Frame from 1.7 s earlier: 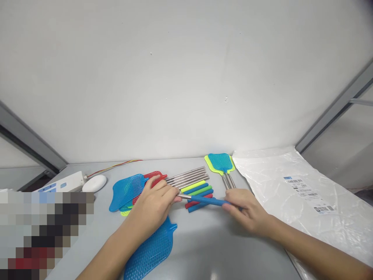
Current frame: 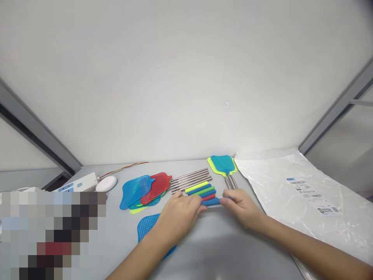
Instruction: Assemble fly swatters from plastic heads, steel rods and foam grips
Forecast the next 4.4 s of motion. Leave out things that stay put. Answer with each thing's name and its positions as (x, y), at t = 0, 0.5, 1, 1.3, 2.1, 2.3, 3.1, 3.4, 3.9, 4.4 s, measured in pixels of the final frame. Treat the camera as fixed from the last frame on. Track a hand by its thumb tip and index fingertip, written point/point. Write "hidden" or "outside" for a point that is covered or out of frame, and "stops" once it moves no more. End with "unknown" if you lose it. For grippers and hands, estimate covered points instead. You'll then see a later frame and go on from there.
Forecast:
blue foam grip: (214, 201) (214, 199) (225, 189) (226, 188) (229, 196) (230, 196) (229, 198) (227, 199) (225, 201) (233, 182)
telescopic steel rod: hidden hidden (195, 193) (200, 189) (203, 206) (204, 207) (202, 209) (200, 208) (199, 214) (206, 180)
blue plastic swatter head: (152, 232) (152, 232) (152, 232) (147, 254) (142, 264) (145, 256) (146, 253) (145, 258) (148, 256) (166, 181)
left hand: (204, 206)/(196, 211) (201, 206)/(198, 203) (178, 195)/(171, 194) (181, 226)/(173, 217) (184, 220)/(185, 216) (185, 221)/(185, 216) (185, 216)/(187, 224) (184, 206)/(182, 215) (188, 209)/(185, 214) (111, 170)/(134, 166)
right hand: (220, 199)/(235, 207) (225, 191)/(234, 205) (236, 181)/(245, 198) (237, 182)/(245, 200) (237, 184)/(245, 200) (238, 184)/(246, 199) (236, 185)/(244, 202) (234, 186)/(243, 202) (231, 187)/(240, 203) (241, 174)/(248, 193)

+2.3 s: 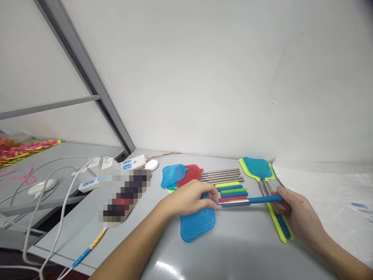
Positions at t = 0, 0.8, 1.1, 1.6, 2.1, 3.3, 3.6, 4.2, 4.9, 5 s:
blue foam grip: (266, 199) (264, 201) (262, 201) (260, 202) (271, 185) (248, 206) (249, 203) (248, 205) (251, 205) (252, 205)
telescopic steel rod: (234, 203) (232, 203) (231, 202) (230, 207) (239, 177) (223, 187) (223, 187) (223, 188) (219, 182) (222, 184)
blue plastic swatter head: (198, 220) (200, 218) (197, 222) (196, 222) (206, 169) (197, 164) (194, 165) (195, 166) (186, 158) (187, 158)
left hand: (218, 209)/(219, 204) (219, 204)/(220, 211) (218, 195)/(214, 203) (221, 199)/(216, 203) (165, 151)/(179, 151) (205, 171)/(208, 170) (215, 181)/(229, 186) (211, 176)/(221, 181) (202, 168)/(211, 171) (207, 171)/(216, 174)
right hand: (278, 188)/(286, 207) (275, 189)/(283, 209) (273, 190)/(282, 209) (270, 190)/(278, 210) (284, 179)/(291, 201) (257, 212)/(265, 226) (259, 210)/(266, 224) (257, 213)/(268, 226) (260, 214)/(269, 226) (261, 214)/(270, 226)

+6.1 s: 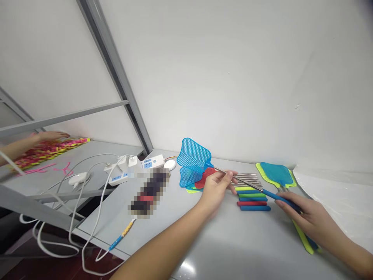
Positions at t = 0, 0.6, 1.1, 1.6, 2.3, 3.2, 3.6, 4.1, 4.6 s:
telescopic steel rod: (238, 179) (238, 179) (238, 175) (234, 175) (230, 174) (227, 169) (227, 168) (221, 168) (216, 170)
blue plastic swatter head: (195, 156) (191, 158) (186, 155) (180, 154) (174, 152) (162, 146) (158, 144) (141, 142) (131, 146)
left hand: (232, 172)/(238, 174) (231, 171)/(236, 176) (230, 171)/(236, 171) (228, 169)/(233, 182) (229, 170)/(235, 172) (215, 161)/(222, 166) (217, 162)/(222, 163) (215, 160)/(222, 167) (228, 169)/(237, 174)
right hand: (279, 205)/(275, 198) (258, 190)/(254, 187) (261, 188)/(258, 184) (260, 191)/(256, 186) (261, 190)/(257, 186) (265, 187)/(261, 183) (268, 186)/(264, 182) (266, 187)/(262, 184) (265, 189)/(262, 185)

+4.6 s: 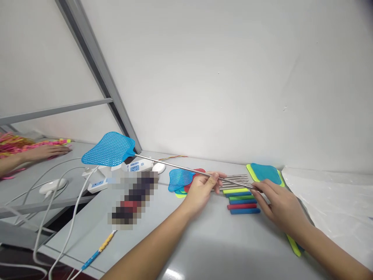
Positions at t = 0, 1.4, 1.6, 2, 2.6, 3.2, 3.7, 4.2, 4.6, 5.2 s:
blue foam grip: hidden (318, 201) (323, 201) (335, 209) (343, 200) (333, 199) (329, 191) (352, 215) (329, 205) (303, 194)
telescopic steel rod: (206, 174) (210, 171) (210, 172) (209, 180) (208, 175) (204, 173) (191, 168) (195, 176) (186, 170) (188, 160)
blue plastic swatter head: (110, 149) (97, 144) (95, 146) (100, 154) (97, 152) (93, 148) (83, 144) (111, 139) (121, 140) (134, 142)
left hand: (218, 173)/(227, 178) (211, 168)/(220, 176) (211, 168)/(219, 174) (223, 178)/(232, 181) (207, 168)/(222, 174) (178, 159)/(194, 164) (154, 155)/(172, 161) (215, 171)/(225, 182) (206, 165)/(216, 176) (196, 158)/(205, 162)
right hand: (255, 192)/(253, 188) (260, 188)/(257, 186) (262, 189)/(261, 187) (256, 192)/(255, 191) (264, 188)/(265, 187) (261, 188)/(264, 188) (261, 184)/(265, 184) (279, 202)/(281, 203) (301, 204)/(301, 209) (302, 197)/(301, 194)

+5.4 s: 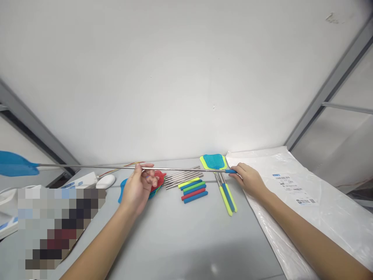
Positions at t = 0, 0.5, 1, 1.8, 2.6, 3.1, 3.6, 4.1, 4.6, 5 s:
blue foam grip: (233, 171) (232, 172) (232, 176) (230, 178) (228, 178) (226, 183) (230, 180) (228, 182) (225, 185) (232, 180)
telescopic steel rod: (136, 168) (135, 169) (134, 164) (141, 158) (157, 162) (161, 175) (176, 170) (189, 177) (205, 183) (213, 175)
blue plastic swatter head: (13, 164) outside outside (28, 126) (70, 141) (66, 162) (103, 154) (134, 167) (169, 178) (181, 164)
left hand: (141, 164)/(153, 166) (145, 165)/(155, 167) (162, 166)/(167, 166) (211, 171)/(212, 173) (179, 163)/(181, 165) (202, 176)/(207, 178) (176, 166)/(182, 168) (171, 167)/(182, 166) (196, 178)/(203, 174) (168, 165)/(176, 166)
right hand: (231, 174)/(231, 171) (233, 175)/(231, 172) (231, 178)/(230, 176) (228, 180)/(226, 179) (228, 180)/(227, 179) (224, 186)/(223, 184) (227, 183)/(227, 182) (227, 185)/(226, 184) (222, 188)/(221, 186) (230, 182)/(228, 183)

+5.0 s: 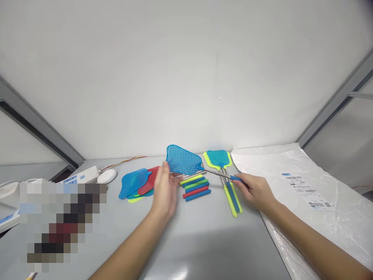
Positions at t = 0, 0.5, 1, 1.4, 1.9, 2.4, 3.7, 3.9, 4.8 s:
blue foam grip: (237, 179) (233, 185) (233, 181) (230, 183) (231, 186) (232, 187) (227, 181) (227, 175) (237, 177)
telescopic steel rod: (217, 173) (216, 182) (216, 178) (212, 180) (213, 185) (215, 186) (213, 173) (215, 167) (231, 169)
blue plastic swatter head: (183, 160) (187, 175) (186, 172) (179, 178) (179, 186) (180, 186) (185, 160) (189, 154) (216, 157)
left hand: (168, 162)/(177, 163) (188, 168)/(188, 169) (185, 168)/(188, 165) (161, 178)/(169, 176) (170, 190)/(166, 164) (166, 217)/(164, 165) (164, 175)/(170, 169) (167, 176)/(172, 171) (176, 191)/(182, 192)
right hand: (235, 182)/(233, 182) (231, 187)/(230, 186) (232, 185)/(230, 181) (230, 187)/(227, 184) (231, 189)/(227, 185) (232, 191)/(228, 187) (231, 183)/(224, 179) (232, 176)/(227, 175) (243, 182)/(244, 186)

